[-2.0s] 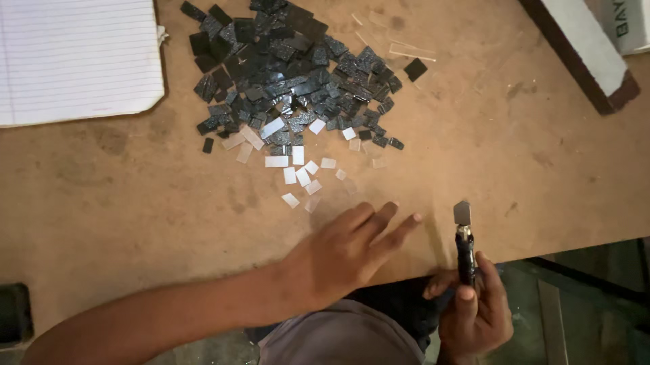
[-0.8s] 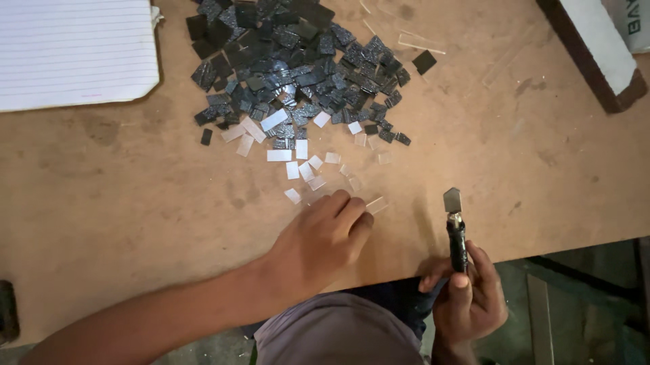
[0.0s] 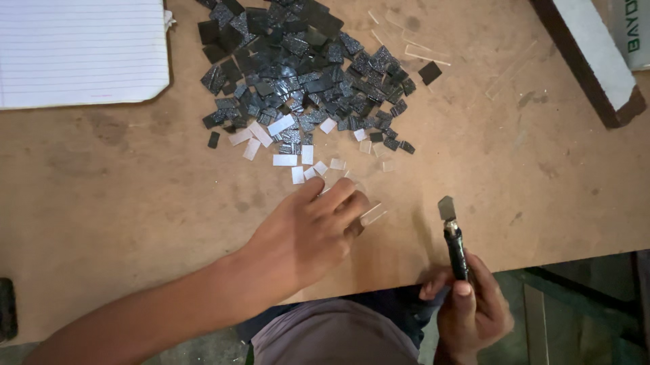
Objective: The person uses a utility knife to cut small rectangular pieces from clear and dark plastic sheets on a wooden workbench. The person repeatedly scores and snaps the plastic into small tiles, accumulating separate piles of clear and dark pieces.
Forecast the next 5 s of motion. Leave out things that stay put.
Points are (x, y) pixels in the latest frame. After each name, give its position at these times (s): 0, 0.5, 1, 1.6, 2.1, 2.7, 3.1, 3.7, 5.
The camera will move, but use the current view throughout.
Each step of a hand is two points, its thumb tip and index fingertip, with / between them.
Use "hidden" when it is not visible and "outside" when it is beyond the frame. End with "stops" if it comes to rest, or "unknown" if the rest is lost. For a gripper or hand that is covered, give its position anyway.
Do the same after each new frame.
glass cutter with black and yellow handle: (456, 253) (427, 289) (435, 256) (424, 234) (415, 251) (411, 262) (395, 268) (384, 265) (437, 240)
clear glass strip: (371, 216) (358, 209) (349, 199) (350, 194) (355, 192) (354, 193) (351, 199) (353, 195) (356, 203)
left hand: (327, 244)/(338, 227) (352, 270)/(358, 242) (319, 251)/(337, 213) (319, 247)/(337, 209) (319, 249)/(337, 209) (318, 244)/(336, 209) (320, 246)/(321, 236) (319, 247)/(328, 228) (320, 249)/(328, 239)
right hand: (464, 280)/(467, 251) (450, 302)/(445, 275) (413, 239)/(408, 217) (402, 212)/(397, 197) (391, 226)/(390, 211) (386, 232)/(381, 216) (376, 239)/(370, 225) (370, 232)/(360, 214) (446, 273)/(458, 224)

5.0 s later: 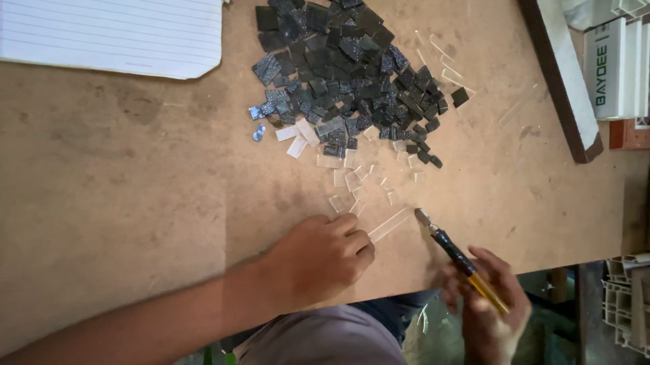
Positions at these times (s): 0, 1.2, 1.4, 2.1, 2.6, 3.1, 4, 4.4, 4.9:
glass cutter with black and yellow handle: (463, 264) (455, 259) (459, 271) (447, 272) (499, 271) (500, 258) (503, 256) (485, 266) (476, 232)
clear glass strip: (425, 57) (425, 57) (425, 57) (425, 57) (425, 57) hidden hidden hidden (354, 262)
left hand: (352, 269)/(359, 258) (354, 272)/(363, 253) (355, 270)/(364, 253) (355, 270)/(368, 249) (385, 286)/(423, 245) (438, 51)/(463, 39) (448, 77)/(451, 64) (440, 88)/(467, 73) (329, 285)/(344, 263)
right hand: (480, 296)/(478, 249) (463, 272)/(465, 261) (464, 283)/(464, 269) (450, 279)/(456, 270) (509, 283)/(514, 274) (504, 272)/(503, 259) (506, 272)/(507, 261) (491, 277)/(498, 264) (476, 243)/(483, 235)

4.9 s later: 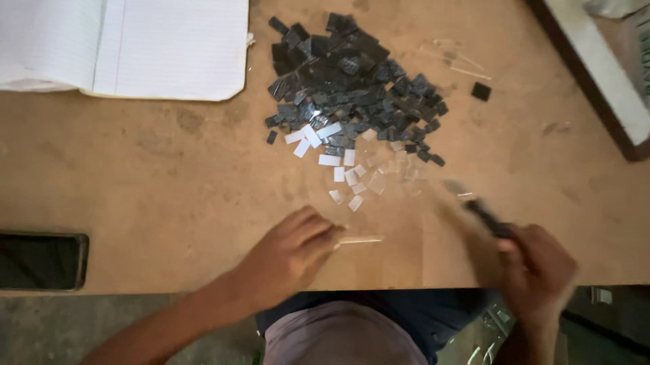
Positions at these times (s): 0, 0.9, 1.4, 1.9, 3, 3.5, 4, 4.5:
glass cutter with black and yellow handle: (493, 223) (483, 242) (483, 219) (443, 239) (425, 244) (418, 246) (411, 252) (400, 250)
clear glass strip: (359, 238) (377, 229) (377, 224) (369, 203) (378, 203) (377, 199) stops
left hand: (331, 252)/(344, 232) (338, 254)/(358, 230) (333, 235)/(362, 225) (338, 222)/(345, 212) (347, 223)/(350, 215) stops
right hand: (492, 233)/(502, 226) (497, 238)/(504, 247) (444, 197)/(448, 188) (415, 222)/(416, 205) (404, 218)/(400, 211) (397, 219)/(394, 209) (393, 223)/(390, 217) (385, 225)/(379, 213)

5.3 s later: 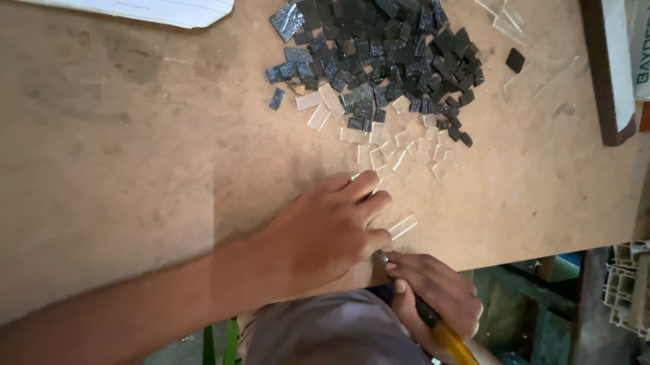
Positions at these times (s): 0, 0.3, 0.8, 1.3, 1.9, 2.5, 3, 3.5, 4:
glass cutter with black and yellow handle: (429, 316) (423, 322) (471, 294) (462, 294) (463, 278) (452, 285) (446, 276) (426, 278) (404, 278)
clear glass strip: (399, 230) (401, 231) (398, 231) (400, 231) (402, 236) (396, 237) (391, 240) stops
left hand: (359, 256)/(364, 248) (358, 260)/(358, 251) (354, 259)/(357, 254) (356, 261)/(368, 250) (353, 270)/(379, 254) (346, 277)/(371, 258) (356, 282)/(364, 264) (352, 277)/(351, 264) (350, 270)/(349, 255)
right hand: (399, 274)/(395, 264) (399, 275)/(397, 268) (431, 279)/(464, 237) (527, 333)/(463, 277) (474, 291)/(484, 280) (456, 302)/(466, 287) (445, 294)/(455, 277) (436, 301)/(445, 285) (421, 306)/(429, 288)

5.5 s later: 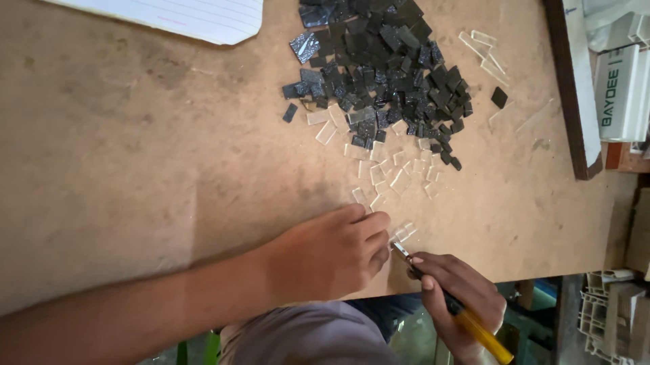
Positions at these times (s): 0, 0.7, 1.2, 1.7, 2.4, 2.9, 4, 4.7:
glass cutter with black and yellow handle: (452, 304) (496, 328) (459, 281) (442, 277) (422, 294) (425, 300) (457, 300) (516, 244)
left hand: (363, 268)/(368, 248) (368, 275)/(372, 255) (360, 279)/(377, 254) (358, 277)/(379, 250) (357, 281)/(372, 254) (355, 274)/(360, 256) (384, 275)/(362, 260) (449, 20)/outside
right hand: (427, 270)/(421, 260) (472, 294)/(463, 284) (440, 299)/(455, 258) (440, 294)/(451, 274) (422, 305)/(434, 291) (424, 314)/(435, 301) (466, 303)/(475, 289) (514, 251)/(530, 240)

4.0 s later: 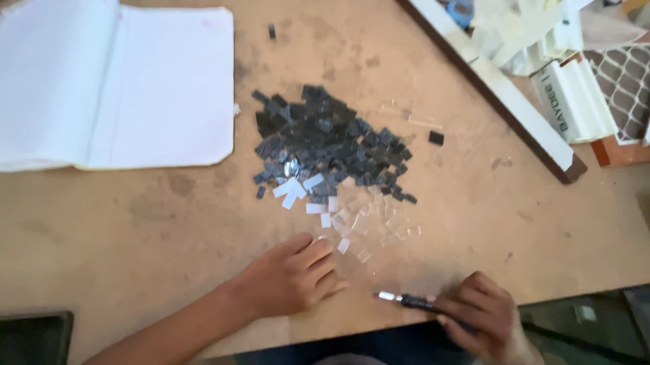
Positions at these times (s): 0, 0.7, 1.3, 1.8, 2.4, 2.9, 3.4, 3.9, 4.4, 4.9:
glass cutter with black and yellow handle: (427, 305) (474, 247) (466, 246) (462, 250) (453, 278) (488, 236) (524, 299) (477, 303) (488, 323) (461, 307)
black square glass tile: hidden hidden (344, 115) (390, 280) stops
short clear glass strip: hidden hidden hidden hidden hidden hidden hidden (407, 282) (390, 265) (390, 271)
left hand: (341, 287)/(321, 278) (349, 112)/(354, 94) (360, 123)/(362, 112) (389, 264)/(382, 255) (375, 254)/(373, 236) (434, 197)/(433, 185) (475, 153)/(474, 150) (392, 293)/(402, 271) (360, 298)/(373, 278) (370, 305)/(375, 276)
right hand: (439, 308)/(435, 290) (477, 254)/(485, 240) (473, 255)/(482, 245) (465, 252)/(475, 247) (458, 285)/(459, 264) (493, 248)/(503, 233) (526, 319)/(528, 292) (476, 316)/(485, 294) (488, 343)/(499, 335) (459, 318)/(457, 294)

